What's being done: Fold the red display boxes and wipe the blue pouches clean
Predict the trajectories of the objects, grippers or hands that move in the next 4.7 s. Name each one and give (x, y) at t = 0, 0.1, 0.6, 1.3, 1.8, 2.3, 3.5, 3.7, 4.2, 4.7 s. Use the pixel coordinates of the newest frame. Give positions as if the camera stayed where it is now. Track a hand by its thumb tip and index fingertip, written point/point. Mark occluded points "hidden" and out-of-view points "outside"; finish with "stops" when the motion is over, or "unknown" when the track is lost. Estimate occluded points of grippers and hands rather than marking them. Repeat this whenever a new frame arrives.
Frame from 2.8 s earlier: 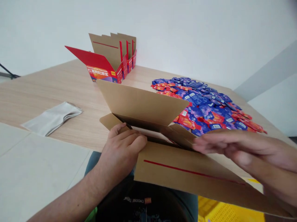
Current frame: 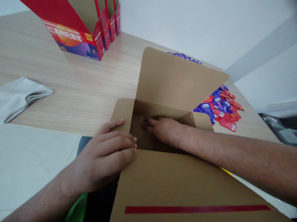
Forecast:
right hand: (154, 132)/(141, 128) (153, 131)/(141, 128) (152, 134)/(138, 130) (147, 142)/(135, 127) (147, 142)/(132, 125) (147, 141)/(134, 123) (152, 136)/(139, 132) (154, 139)/(141, 134) (168, 140)/(154, 135) (177, 145)/(161, 140)

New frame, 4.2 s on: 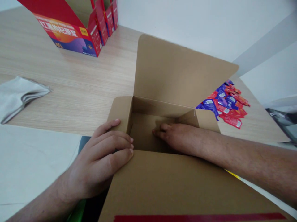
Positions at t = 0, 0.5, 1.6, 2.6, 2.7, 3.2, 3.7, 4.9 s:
right hand: (169, 139)/(155, 134) (179, 145)/(162, 139) (176, 144)/(161, 136) unknown

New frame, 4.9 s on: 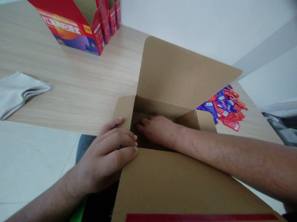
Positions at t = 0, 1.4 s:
right hand: (143, 131)/(140, 131) (174, 145)/(176, 150)

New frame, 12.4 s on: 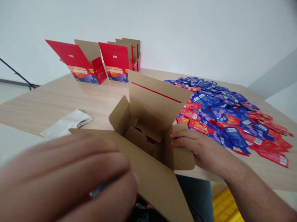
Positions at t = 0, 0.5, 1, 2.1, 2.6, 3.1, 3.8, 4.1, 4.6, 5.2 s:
red cardboard display box: (146, 139) (151, 139) (159, 139) (160, 140) (162, 141) (152, 132) (138, 120) (131, 107) (115, 81) (111, 77)
right hand: (192, 149)/(171, 146) (202, 149)/(180, 148) (195, 143)/(190, 136) (162, 154)/(148, 148) (160, 149)/(146, 144) (180, 120)/(169, 109) (169, 137)/(166, 126) (147, 113)/(151, 117) (125, 84)/(126, 84) (120, 77)/(122, 77)

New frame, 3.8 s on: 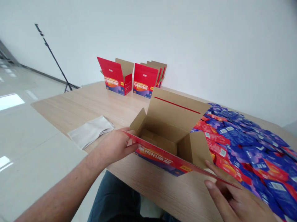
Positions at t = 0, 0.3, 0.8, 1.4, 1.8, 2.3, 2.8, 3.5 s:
red cardboard display box: (165, 145) (155, 126) (141, 96) (138, 91) stops
left hand: (137, 143)/(134, 143) (132, 122)/(135, 118) (116, 112)/(117, 110) (118, 114)/(120, 112) (118, 115)/(121, 113) (119, 114)/(120, 114) (129, 109)/(128, 105) (143, 113)/(144, 111)
right hand: (207, 181)/(201, 164) (173, 137)/(175, 142) (151, 101)/(152, 101) (147, 93)/(148, 93) (146, 95)/(148, 91) (165, 122)/(167, 116) (187, 150)/(185, 143) (185, 151)/(180, 148)

